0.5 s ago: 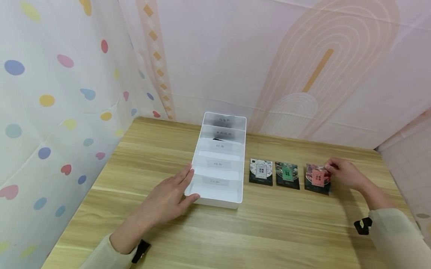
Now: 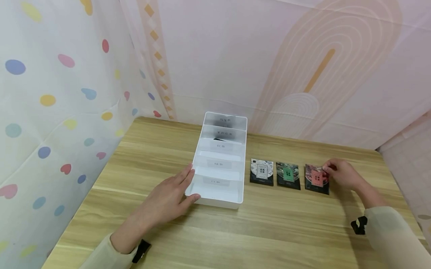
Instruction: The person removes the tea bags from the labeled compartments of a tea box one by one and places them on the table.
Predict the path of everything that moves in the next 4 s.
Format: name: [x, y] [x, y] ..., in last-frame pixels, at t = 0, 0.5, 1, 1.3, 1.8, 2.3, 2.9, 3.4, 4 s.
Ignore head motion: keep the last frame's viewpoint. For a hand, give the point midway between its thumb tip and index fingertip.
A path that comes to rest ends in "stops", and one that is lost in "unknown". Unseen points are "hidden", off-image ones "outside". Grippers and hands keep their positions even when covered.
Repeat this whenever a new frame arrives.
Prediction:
right hand: [311, 169] [308, 170] [309, 169] [309, 168] [312, 163] [311, 158] [302, 154] [286, 146] unknown

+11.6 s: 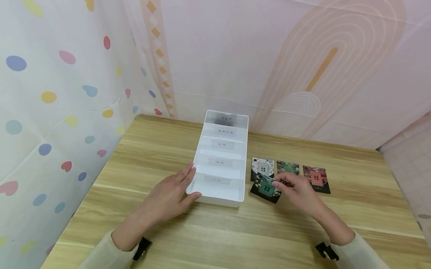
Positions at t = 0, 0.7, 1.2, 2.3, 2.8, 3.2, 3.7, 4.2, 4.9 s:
teal tea bag packet: [267, 188] [262, 197] [262, 197] stops
right hand: [262, 183] [256, 190] [255, 188] [255, 191] [256, 189] [257, 188] [260, 179] [257, 164] unknown

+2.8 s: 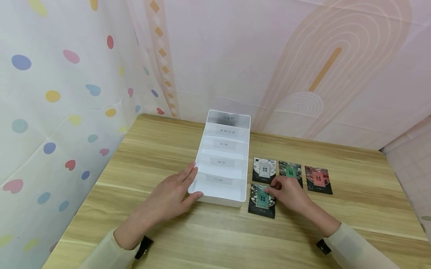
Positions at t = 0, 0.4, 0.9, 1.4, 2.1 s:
right hand: [257, 189] [259, 188] [261, 179] [259, 165] unknown

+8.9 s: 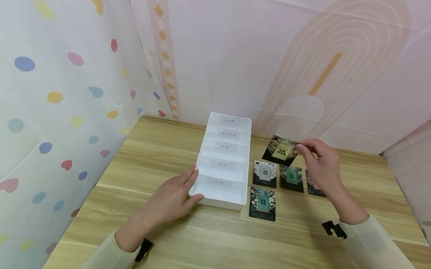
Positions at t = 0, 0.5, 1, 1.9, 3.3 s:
yellow tea bag packet: hidden [291, 162] [297, 177] [299, 197] [296, 208]

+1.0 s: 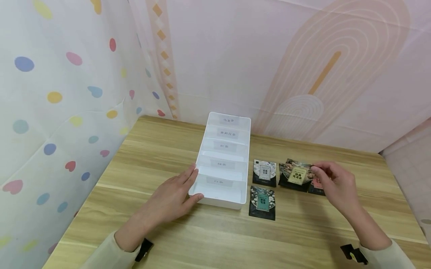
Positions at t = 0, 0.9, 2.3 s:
yellow tea bag packet: [297, 176] [298, 196] [295, 207]
right hand: [301, 167] [298, 184] [292, 195]

